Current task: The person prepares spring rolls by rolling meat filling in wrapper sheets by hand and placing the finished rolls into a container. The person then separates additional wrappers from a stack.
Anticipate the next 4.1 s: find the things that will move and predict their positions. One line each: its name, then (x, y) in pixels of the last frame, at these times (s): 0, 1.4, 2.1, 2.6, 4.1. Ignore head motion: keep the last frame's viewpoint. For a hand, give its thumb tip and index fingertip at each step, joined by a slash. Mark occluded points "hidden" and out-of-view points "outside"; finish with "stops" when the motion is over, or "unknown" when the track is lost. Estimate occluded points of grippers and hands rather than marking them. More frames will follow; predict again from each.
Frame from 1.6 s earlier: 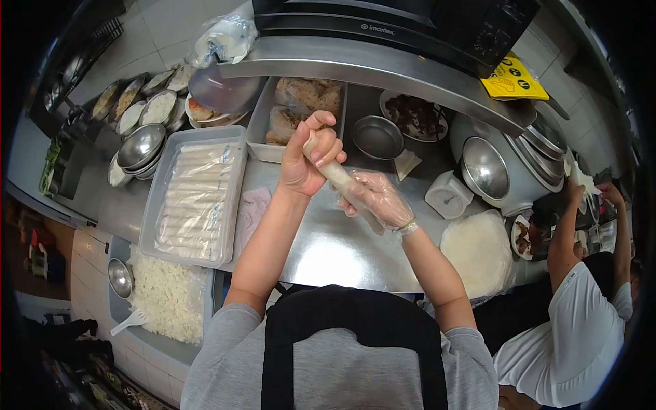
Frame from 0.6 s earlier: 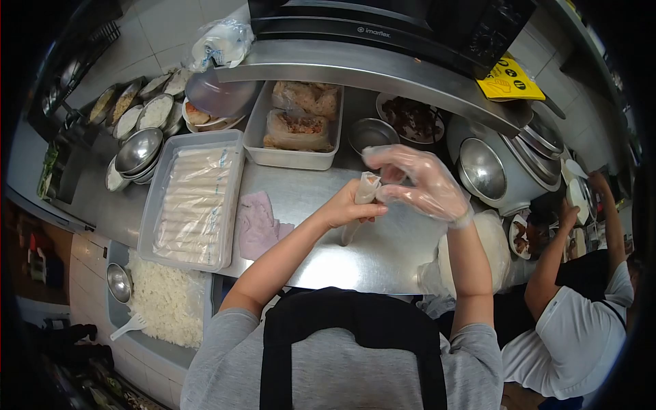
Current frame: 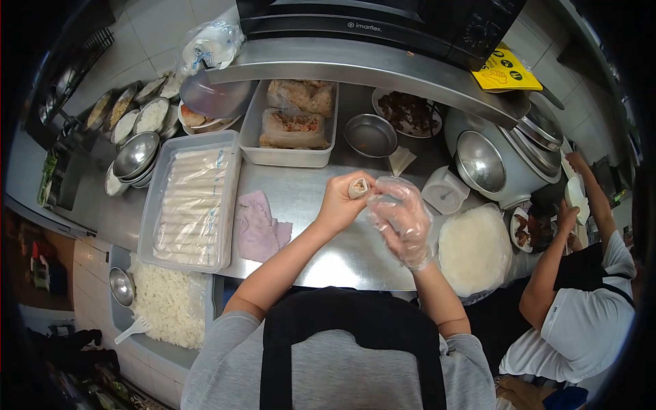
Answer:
rolled spring roll: (358, 191) (359, 179) (362, 175) (353, 184) hidden
left hand: (378, 190)/(374, 188) (376, 164)/(365, 116) (380, 180)/(377, 177) (381, 188)/(383, 188) (382, 195)/(385, 190)
right hand: (371, 214)/(375, 196) (346, 201)/(348, 189) (367, 195)/(369, 175) (392, 199)/(376, 173) (362, 204)/(362, 183)

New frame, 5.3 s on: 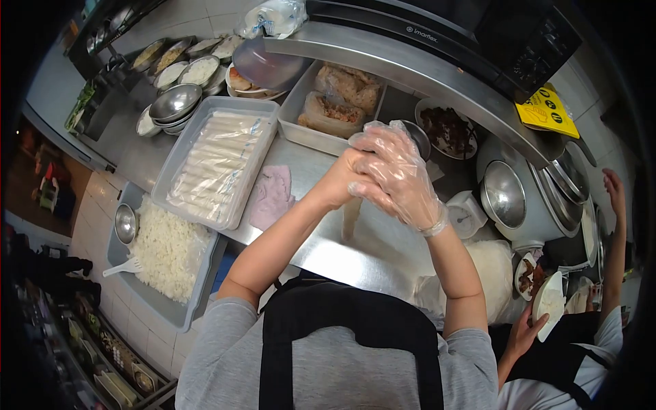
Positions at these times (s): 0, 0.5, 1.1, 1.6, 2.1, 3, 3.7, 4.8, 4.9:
rolled spring roll: (353, 210) (306, 180) (242, 201) (184, 188) (191, 208) (196, 208) stops
left hand: (388, 180)/(389, 176) (263, 123)/(285, 117) (225, 173)/(226, 184) (168, 190)/(173, 176) (171, 197)/(179, 194) (205, 206)/(216, 197) (326, 260)/(335, 253) (297, 244)/(307, 237) (293, 238)/(302, 230)
right hand: (355, 187)/(360, 158) (313, 226)/(309, 200) (267, 222)/(262, 200) (199, 192)/(200, 184) (209, 213)/(206, 206) (415, 206)/(420, 199) (448, 281)/(455, 279) (461, 272)/(461, 276) (487, 278)/(488, 276)

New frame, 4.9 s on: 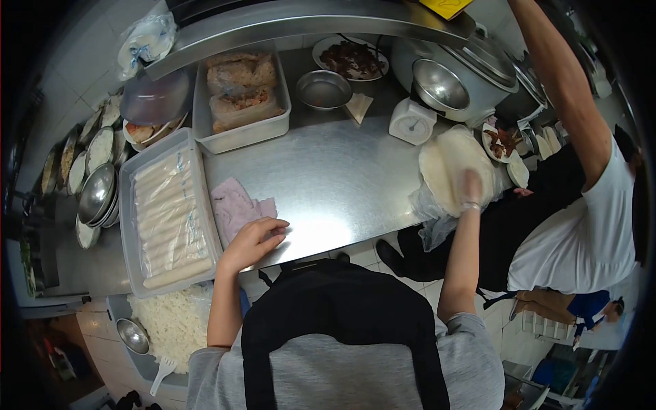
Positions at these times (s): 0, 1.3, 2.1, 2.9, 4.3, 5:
thin round wrapper sheet: (461, 166) (286, 198) (342, 196) (338, 184) stops
left hand: (282, 235)/(285, 223) (265, 174)/(313, 160) (321, 194)/(309, 172) (289, 196)/(289, 188) (291, 195)/(287, 185) (208, 110)/(202, 106)
right hand: (463, 164)/(463, 161) (345, 154)/(341, 143) (355, 173)/(343, 181) (389, 161)/(393, 148) (364, 148)/(367, 144) (231, 109)/(236, 109)

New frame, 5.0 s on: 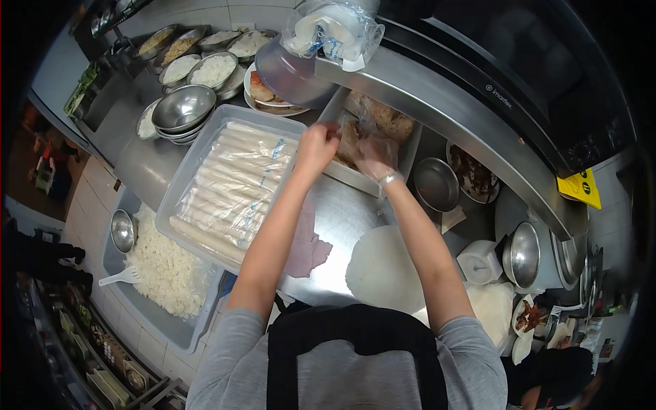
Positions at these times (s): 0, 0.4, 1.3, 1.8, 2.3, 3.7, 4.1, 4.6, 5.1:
portion of meat filling: hidden hidden hidden hidden hidden (402, 134) (481, 227) (515, 255) (515, 260)
open plastic bag of meat filling: (354, 143) (362, 148) (361, 147) (354, 148) (359, 150) (368, 146) stops
left hand: (338, 132)/(336, 123) (347, 117)/(349, 108) (357, 125)/(359, 126) (346, 129)/(342, 127) (347, 137)/(341, 137) (309, 241)/(307, 238) (313, 241)/(311, 236) (312, 239)/(311, 235) (306, 250)/(313, 235)
right hand: (356, 144)/(360, 146) (363, 167)/(364, 171) (352, 143)/(354, 130) (346, 139)/(346, 130) (354, 146)/(358, 134) (391, 126)/(390, 121) (487, 229)/(485, 208) (516, 255)/(518, 244) (538, 256)/(539, 245)

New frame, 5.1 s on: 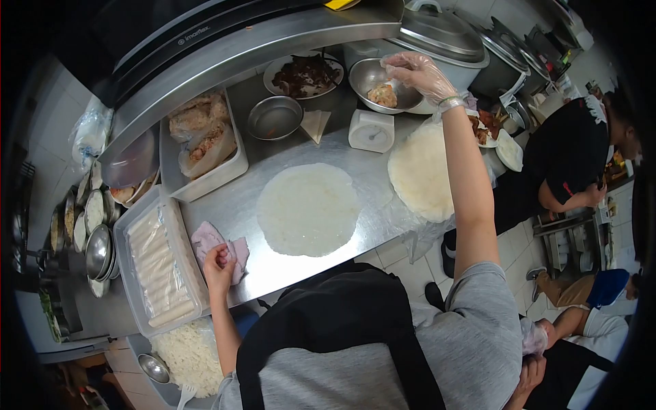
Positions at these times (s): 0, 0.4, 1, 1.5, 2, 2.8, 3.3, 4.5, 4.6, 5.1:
portion of meat filling: (382, 96) (382, 96) (382, 96) (382, 96) (382, 96) (382, 96) (382, 96) (380, 115) (383, 114) (385, 114)
left hand: (232, 258)/(225, 245) (227, 259)/(219, 248) (225, 258)/(216, 250) (225, 258)/(217, 250) (226, 259)/(219, 252) (228, 257)/(223, 249) (217, 243)/(211, 231) (362, 105)/(350, 77) (361, 106)/(348, 79) (371, 101)/(357, 74)
right hand: (389, 69)/(383, 61) (318, 87)/(313, 84) (196, 158)/(196, 150) (201, 144)/(199, 142) (202, 127)/(204, 125) (391, 63)/(391, 63) (407, 69)/(407, 70) (372, 104)/(375, 97) (380, 96)/(383, 89) (376, 108)/(379, 99)

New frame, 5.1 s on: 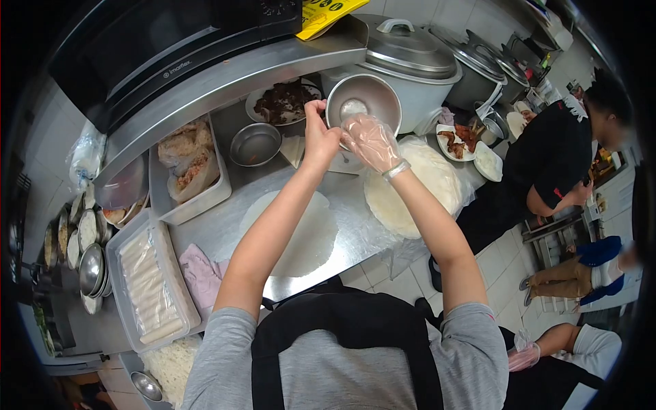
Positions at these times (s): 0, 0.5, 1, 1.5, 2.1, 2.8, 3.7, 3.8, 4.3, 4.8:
portion of meat filling: (354, 138) (407, 139) (292, 237) (290, 241) (287, 241) (279, 243) (269, 245) (269, 245) (262, 248) (263, 248)
shiny steel bowl: (364, 111) (352, 103) stops
left hand: (340, 126)/(326, 102) (334, 109)/(319, 97) (247, 206)/(246, 193) (268, 272)/(264, 263) (267, 274)/(264, 263) (265, 283)/(261, 268) stops
right hand: (345, 133)/(348, 124) (416, 120)/(403, 114) (281, 228)/(281, 223) (288, 252)/(277, 241) (293, 251)/(277, 227) (300, 259)/(278, 236) (275, 251)/(268, 233) (274, 253)/(268, 237) (282, 258)/(263, 236) (273, 256)/(255, 241)

